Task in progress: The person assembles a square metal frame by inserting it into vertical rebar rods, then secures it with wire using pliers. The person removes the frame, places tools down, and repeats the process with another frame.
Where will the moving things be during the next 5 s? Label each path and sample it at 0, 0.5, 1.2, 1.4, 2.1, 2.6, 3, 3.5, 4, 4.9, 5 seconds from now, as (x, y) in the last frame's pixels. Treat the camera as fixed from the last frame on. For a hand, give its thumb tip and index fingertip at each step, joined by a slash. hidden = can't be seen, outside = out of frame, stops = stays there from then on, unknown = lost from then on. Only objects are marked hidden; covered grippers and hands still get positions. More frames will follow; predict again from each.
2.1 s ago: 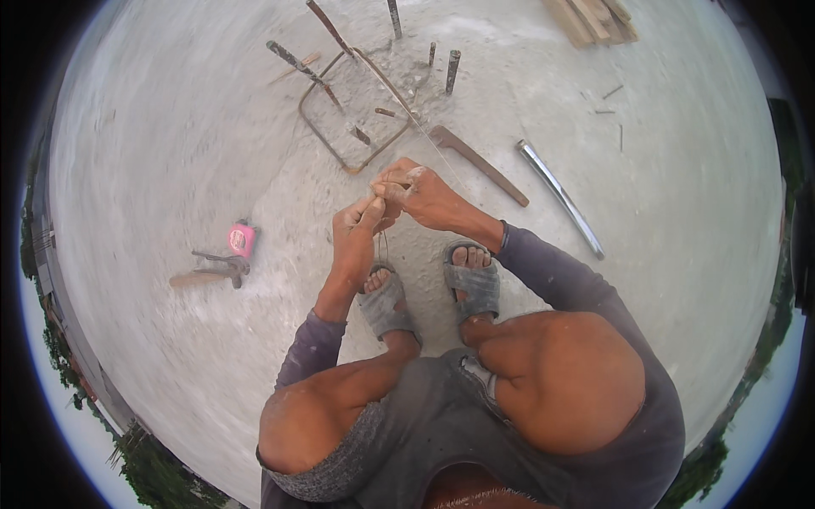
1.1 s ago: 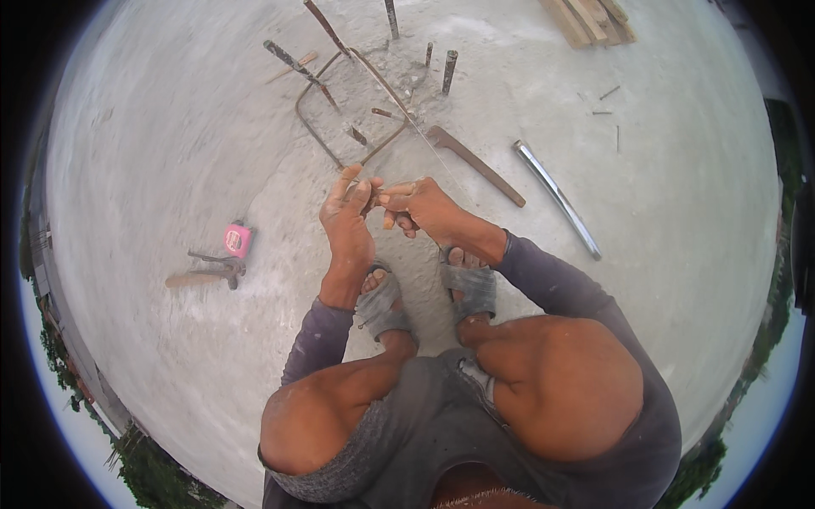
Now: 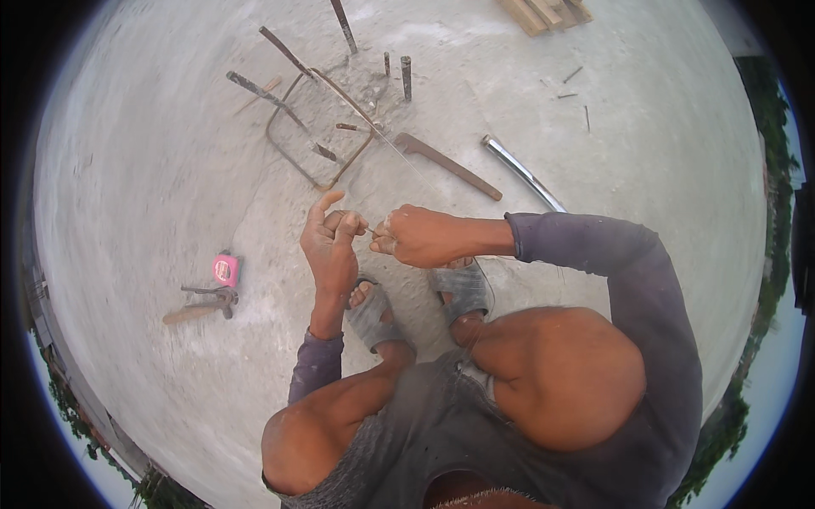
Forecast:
thin tie wire: (439, 252) (463, 176) (435, 167) (429, 162) (418, 163) (423, 165) (477, 193) (473, 248) (399, 218) (394, 204) (393, 205)
left hand: (352, 214)/(338, 192) (345, 174)/(331, 167) (343, 170)/(332, 173) (345, 170)/(336, 177) (346, 173)/(339, 176) (337, 174)/(331, 167) (336, 174)/(331, 168) (337, 172)/(331, 167) (337, 174)/(330, 162) (334, 176)/(337, 154) (332, 177)/(334, 156)
right hand: (383, 244)/(384, 249) (390, 124)/(402, 127) (363, 108)/(380, 107) (364, 107)/(372, 104) (348, 115)/(357, 118) (349, 112)/(364, 117) (385, 132)/(394, 151) (414, 205)/(411, 217) (363, 178)/(362, 186) (353, 176)/(352, 175) (354, 174)/(350, 178)

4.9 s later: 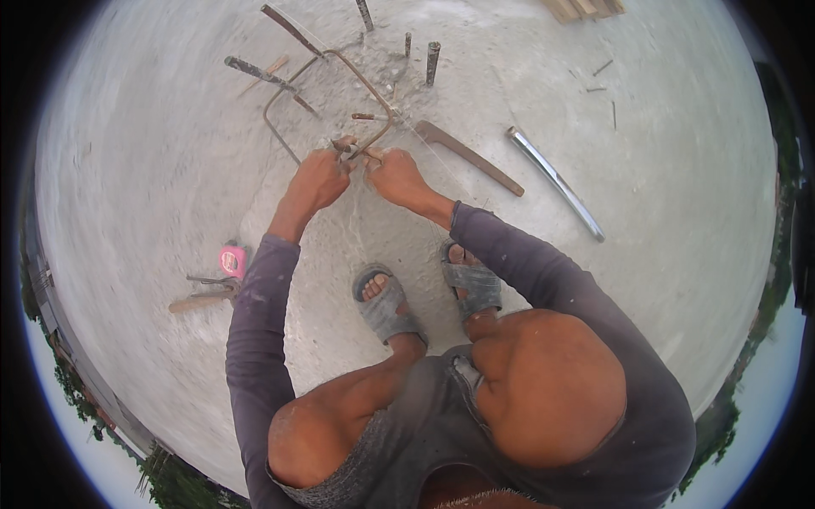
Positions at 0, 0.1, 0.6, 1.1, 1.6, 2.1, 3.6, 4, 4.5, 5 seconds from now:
thin tie wire: (410, 193) (409, 195) (415, 193) (408, 184) (408, 189) (413, 194) (387, 176) stops
left hand: (346, 164)/(350, 139) (345, 165)/(347, 141) (345, 165)/(344, 146) (346, 162)/(339, 145) (348, 167)/(344, 156) (346, 164)/(337, 160) (357, 164)/(343, 161) (348, 180)/(338, 167) (347, 180)/(329, 184) (353, 179)/(346, 175)

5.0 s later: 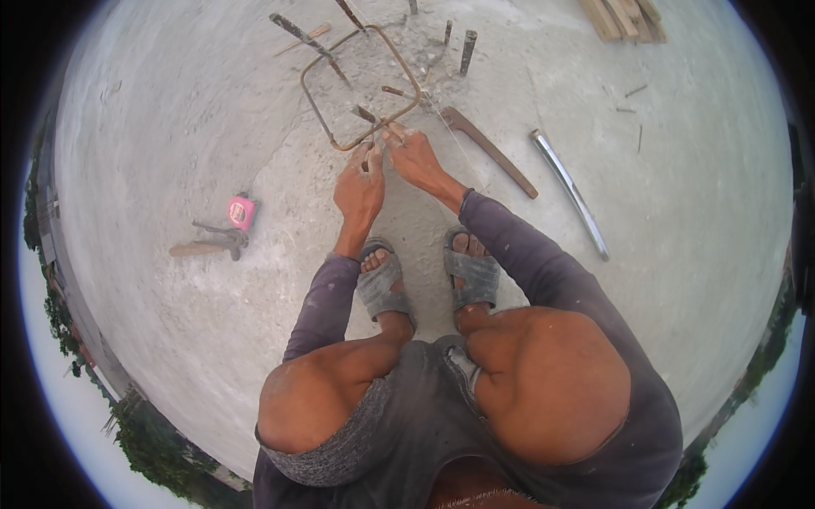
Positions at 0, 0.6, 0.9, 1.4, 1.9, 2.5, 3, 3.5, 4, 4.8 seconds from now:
thin tie wire: (405, 150) (404, 151) (405, 140) (406, 137) (408, 138) (432, 165) (427, 171) (429, 169) (428, 168) (410, 133)
left hand: (373, 152)/(366, 148) (378, 148)/(378, 145) (377, 151)/(376, 144) (376, 152)/(375, 156) (379, 153)/(379, 152) (382, 146)/(385, 149) (387, 125)/(395, 116) (379, 123)/(387, 116) (373, 156)/(378, 151) (369, 166)/(373, 155)
right hand: (386, 135)/(389, 123) (386, 136)/(389, 122) (391, 129)/(389, 119) (391, 129)/(387, 122) (387, 129)/(384, 121) (387, 150)/(384, 133) (384, 161)/(377, 154) (382, 161)/(377, 156) (386, 144)/(387, 141) (388, 124)/(383, 119)

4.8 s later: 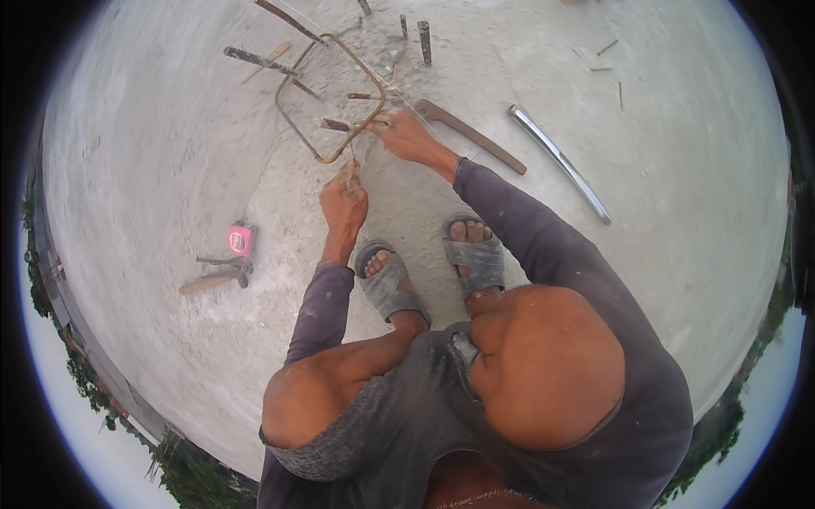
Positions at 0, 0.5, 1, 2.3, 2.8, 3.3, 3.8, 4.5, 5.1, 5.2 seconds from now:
thin tie wire: (388, 132) (411, 153) (413, 157) (409, 157) (394, 147) (410, 179) (370, 187) (374, 195) stops
left hand: (354, 173)/(356, 161) (367, 157)/(372, 168) (358, 118)/(365, 115) (348, 112)/(344, 127) (337, 132)/(337, 138) (349, 145)/(350, 144) (356, 140)/(361, 136) (366, 146)/(356, 149) (355, 143)/(365, 142) (358, 142)/(366, 142)
right hand: (365, 129)/(359, 124) (365, 143)/(362, 134) (367, 156)/(361, 142) (365, 135)/(365, 137) (373, 132)/(366, 128) (384, 170)/(383, 153) (379, 208)/(379, 201) (374, 211)/(373, 201) (412, 181)/(412, 170) (419, 179)/(418, 169)

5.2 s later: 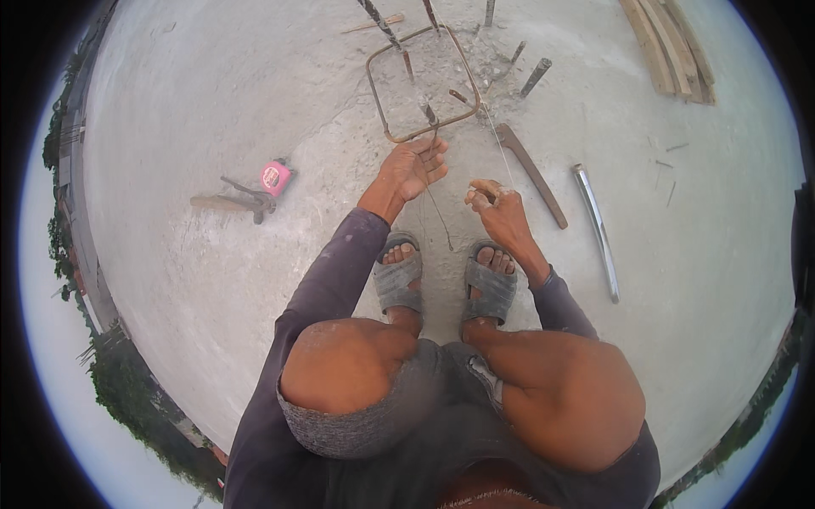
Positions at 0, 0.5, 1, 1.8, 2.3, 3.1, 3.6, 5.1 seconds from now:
long-handled pincer pliers: (248, 195) (248, 195) (248, 195) (250, 185) (232, 195) (469, 200) (473, 192) (474, 230)
left hand: (431, 136)/(437, 139) (440, 142)/(435, 146) (276, 210)/(268, 197) (277, 223)/(278, 203) (238, 195)/(235, 181) (373, 110)/(371, 113) (378, 92)/(382, 96) (367, 82)/(377, 87)
right hand: (472, 194)/(473, 184) (488, 179)/(487, 169) (469, 195)/(474, 180) (479, 195)/(482, 182) (456, 204)/(466, 169) (462, 218)/(466, 205) (480, 214)/(480, 186) (470, 232)/(470, 233)

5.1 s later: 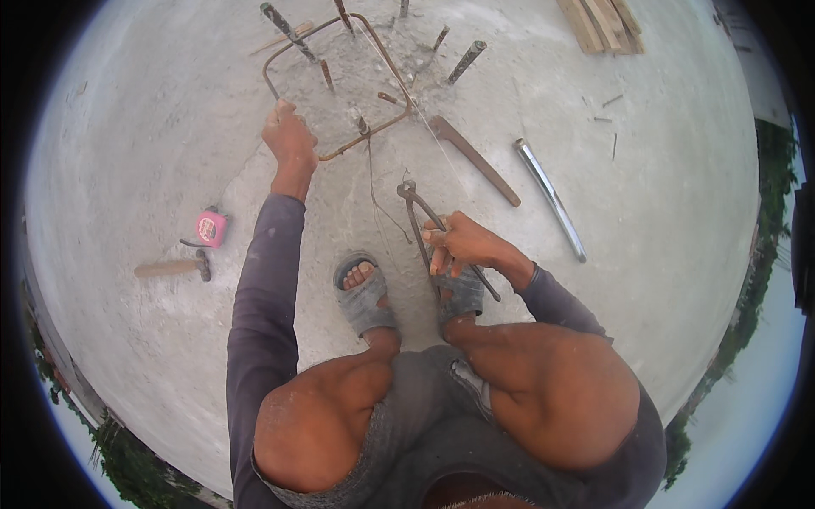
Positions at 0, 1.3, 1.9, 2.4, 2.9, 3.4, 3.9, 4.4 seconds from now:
long-handled pincer pliers: (430, 233) (408, 229) (439, 264) (485, 258) (434, 217) (431, 209) stops
right hand: (426, 235)/(425, 235) (420, 240)/(422, 230) (425, 264)/(422, 236) (440, 280)/(433, 225) (423, 216)/(420, 214) (424, 214)/(423, 208) stops

